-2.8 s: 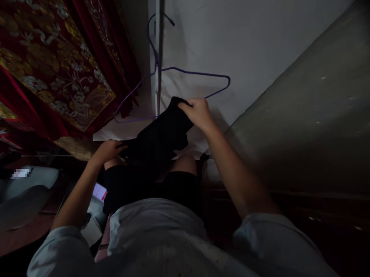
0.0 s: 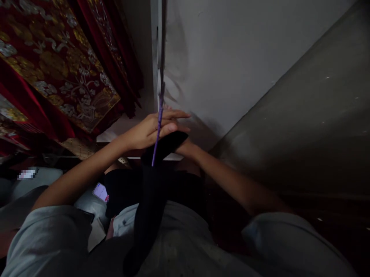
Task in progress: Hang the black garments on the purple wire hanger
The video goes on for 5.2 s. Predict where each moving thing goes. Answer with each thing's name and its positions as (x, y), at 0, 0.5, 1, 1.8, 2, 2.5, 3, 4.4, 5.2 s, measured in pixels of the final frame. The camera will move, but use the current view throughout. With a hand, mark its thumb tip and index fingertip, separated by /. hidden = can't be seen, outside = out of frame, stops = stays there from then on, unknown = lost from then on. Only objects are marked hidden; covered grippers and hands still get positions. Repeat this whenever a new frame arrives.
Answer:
black zip-up garment: (153, 181) (168, 121) (155, 128) (151, 124) (159, 122) (155, 119) (152, 120) (153, 119) (163, 126)
purple wire hanger: (159, 127) (193, 60) (165, 78) (164, 84) stops
left hand: (189, 131)/(188, 132) (112, 105)/(135, 114) (141, 150)/(138, 149) (148, 160)/(137, 153) (156, 160)/(155, 151) (164, 156)/(165, 157) (160, 153)/(163, 152) (158, 156)/(160, 154) (170, 99)/(171, 103)

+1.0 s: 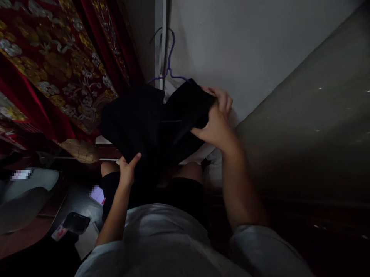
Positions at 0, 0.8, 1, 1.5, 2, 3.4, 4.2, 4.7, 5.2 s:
black zip-up garment: (156, 131) (151, 127) (159, 126) (155, 122) (153, 123) (154, 122) (164, 129) (153, 117) (171, 119)
left hand: (141, 153)/(137, 151) (147, 163)/(137, 155) (156, 163)/(154, 154) (164, 159)/(165, 160) (159, 157)/(163, 155) (157, 159)/(160, 157) (172, 103)/(173, 107) (100, 110)/(106, 112) (140, 117)/(131, 120)
right hand: (187, 122)/(201, 92) (153, 157)/(154, 166) (154, 154)/(158, 163) (160, 150)/(162, 157) (158, 156)/(163, 161) (169, 128)/(167, 132) (175, 102)/(174, 112) (165, 149)/(166, 156) (184, 154)/(182, 157)

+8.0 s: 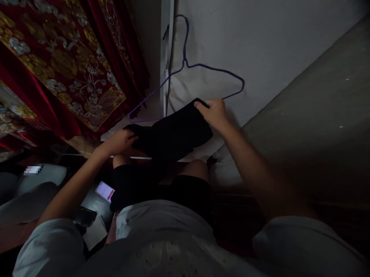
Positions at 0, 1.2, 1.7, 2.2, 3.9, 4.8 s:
black zip-up garment: (171, 135) (172, 134) (183, 126) (176, 122) (167, 112) (165, 115)
purple wire hanger: (185, 77) (172, 80) (173, 77) (174, 77) (163, 62) (163, 80)
left hand: (138, 138)/(133, 144) (140, 89)/(144, 88) (151, 89)/(153, 87) (134, 91)/(129, 103) (154, 122)/(155, 99) (165, 158)/(159, 144)
right hand: (195, 104)/(208, 112) (200, 123)/(220, 92) unknown

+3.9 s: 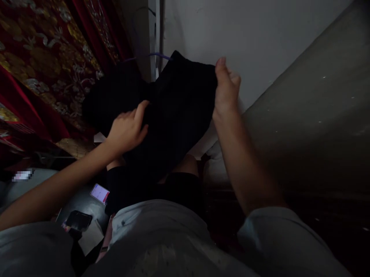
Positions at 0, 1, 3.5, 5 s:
black zip-up garment: (159, 112) (159, 115) (172, 132) (157, 149)
purple wire hanger: (153, 62) (155, 82) stops
left hand: (147, 123)/(147, 99) (159, 158)/(153, 144) unknown

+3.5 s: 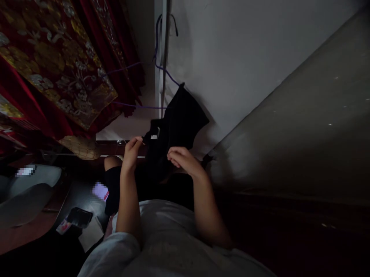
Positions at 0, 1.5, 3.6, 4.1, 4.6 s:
black zip-up garment: (173, 131) (158, 148) (173, 129) (181, 126) (172, 117)
purple wire hanger: (153, 77) (153, 77) (156, 72) (160, 71) (157, 68)

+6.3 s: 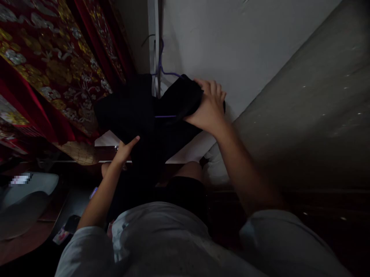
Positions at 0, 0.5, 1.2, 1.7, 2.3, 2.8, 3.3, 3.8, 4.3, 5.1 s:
black zip-up garment: (153, 123) (150, 122) (154, 119) (153, 119) (155, 128) (152, 119) (165, 130) (160, 161) (159, 164) (153, 150)
left hand: (139, 136)/(136, 132) (144, 148)/(142, 146) (158, 157)/(160, 158) (160, 149)/(161, 152) (166, 99)/(163, 102) (123, 71)/(120, 77) (137, 147)/(140, 150) (154, 146)/(154, 147) (159, 150)/(159, 154) (126, 152)/(123, 156)
right hand: (183, 105)/(195, 79) (150, 146)/(152, 152) (159, 154)/(158, 162) (174, 64)/(168, 88) (166, 87)/(167, 102) (157, 114)/(160, 125) (160, 142)/(163, 150) (159, 162)/(161, 145) (162, 149)/(164, 149) (166, 113)/(165, 114)

